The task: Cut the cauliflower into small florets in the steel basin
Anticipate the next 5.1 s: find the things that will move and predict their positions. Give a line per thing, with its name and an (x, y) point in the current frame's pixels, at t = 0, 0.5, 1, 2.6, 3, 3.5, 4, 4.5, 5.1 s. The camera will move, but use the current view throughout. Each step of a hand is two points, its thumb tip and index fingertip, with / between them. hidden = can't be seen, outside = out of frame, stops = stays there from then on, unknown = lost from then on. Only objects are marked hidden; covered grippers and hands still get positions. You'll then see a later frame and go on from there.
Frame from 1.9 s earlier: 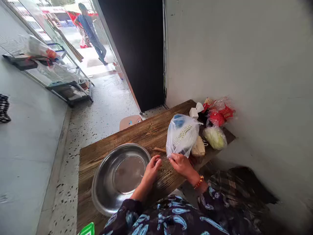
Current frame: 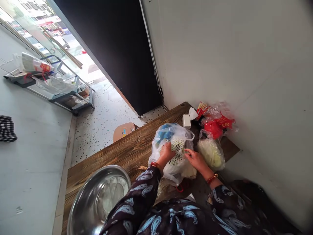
cauliflower head: (177, 149) (173, 150) (161, 132) (102, 208) (102, 215) (93, 225) (76, 234) (78, 225) (88, 218)
white foam net sleeve: (177, 150) (174, 150) (162, 132) (95, 217) outside outside outside outside outside
translucent white plastic bag: (171, 151) (169, 154) (171, 157) (172, 163) stops
left hand: (173, 153)/(171, 148) (169, 160)/(171, 154) (158, 142)/(156, 140) (88, 221)/(83, 223) (89, 225)/(85, 227) (87, 230)/(84, 230) outside/(70, 222) outside unknown
right hand: (185, 154)/(183, 150) (191, 137)/(191, 130) (183, 159)/(185, 163) (153, 200)/(147, 195) outside/(114, 230) outside/(89, 232) outside outside outside/(90, 231)

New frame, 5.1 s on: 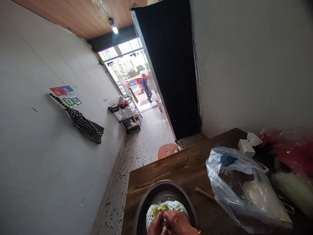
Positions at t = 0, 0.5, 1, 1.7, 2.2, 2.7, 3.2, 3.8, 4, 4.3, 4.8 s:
cauliflower head: (161, 211) (169, 221) (165, 230) (165, 230) (165, 230) outside (166, 226) stops
white foam net sleeve: (169, 211) outside outside outside (185, 218) (183, 211) stops
right hand: (167, 231)/(165, 224) (179, 201)/(177, 204) (189, 187)/(188, 189) outside (199, 214)/(204, 219) (193, 212)/(191, 205) outside (181, 231)/(178, 228) (181, 231)/(178, 228) (187, 219)/(185, 220) (202, 222)/(200, 224)

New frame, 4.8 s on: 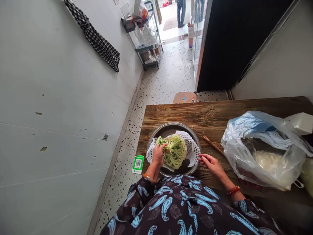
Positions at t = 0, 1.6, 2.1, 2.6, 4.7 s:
cauliflower head: (174, 151) (173, 153) (171, 150) (170, 149) (165, 145)
red-handled scissors: (246, 183) hidden (241, 191) (204, 178) (171, 163)
left hand: (165, 145)/(167, 146) (171, 156)/(170, 149) (167, 155)/(169, 149) (167, 154)/(170, 149) (164, 152)/(163, 150)

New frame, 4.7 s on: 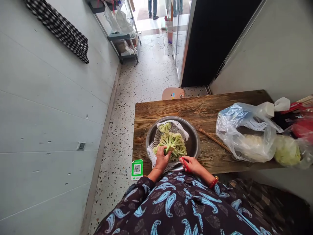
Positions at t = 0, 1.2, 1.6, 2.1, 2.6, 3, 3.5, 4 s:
cauliflower head: (172, 144) (172, 150) (175, 151) (177, 150) stops
red-handled scissors: (184, 162) (187, 165) (194, 162) (190, 165) (191, 164) (191, 164) (187, 161) (186, 160)
left hand: (169, 151)/(168, 150) (170, 163)/(171, 160) (173, 165)/(173, 164) (174, 164)/(176, 163) stops
right hand: (180, 159)/(180, 163) (181, 165)/(189, 168) (187, 164)/(188, 168) (184, 164)/(193, 169) (187, 164)/(195, 168) (187, 166)/(193, 169) (182, 161)/(189, 165) (181, 159)/(190, 163)

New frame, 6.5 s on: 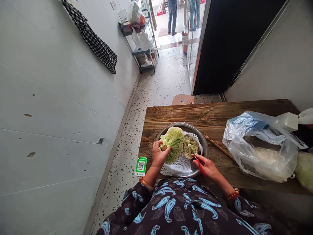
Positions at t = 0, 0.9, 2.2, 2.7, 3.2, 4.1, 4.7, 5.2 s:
cauliflower head: (172, 144) (151, 143) (157, 150) (165, 149) (179, 149) (185, 153) stops
white foam net sleeve: (179, 163) (176, 151) (189, 139) (200, 132) (211, 124) (170, 156) (125, 145) (125, 147)
red-handled scissors: (199, 164) (178, 165) (204, 137) (219, 134) (237, 130) (169, 169) (144, 149) (140, 150)
left hand: (168, 148)/(164, 145) (146, 149)/(138, 150) (154, 156)/(147, 156) (161, 153)/(155, 153) (174, 156)/(171, 153) (165, 165)/(172, 163) (115, 154)/(117, 149) (122, 148)/(122, 147)
right hand: (193, 161)/(191, 157) (179, 168)/(175, 160) (194, 142)/(190, 132) unknown

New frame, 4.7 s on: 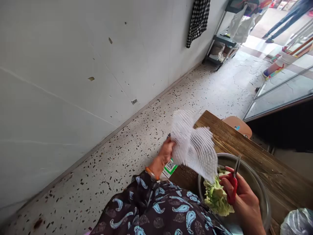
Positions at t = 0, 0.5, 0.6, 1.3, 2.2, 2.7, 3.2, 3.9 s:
cauliflower head: (219, 194) (219, 194) (219, 194) (219, 194) (219, 194) (217, 180) (224, 178) (229, 179)
white foam net sleeve: (193, 145) (166, 130) (167, 131) hidden hidden hidden hidden hidden
red-handled scissors: (234, 181) (213, 169) (211, 167) (210, 163) outside outside outside outside
left hand: (177, 145)/(178, 139) (164, 129)/(163, 127) (166, 130)/(166, 128) unknown
right hand: (223, 180)/(225, 169) (204, 163)/(210, 162) (203, 161)/(208, 160) (203, 157)/(207, 156) (287, 224)/(277, 212) (265, 232)/(253, 214) outside/(253, 222) outside/(251, 224)

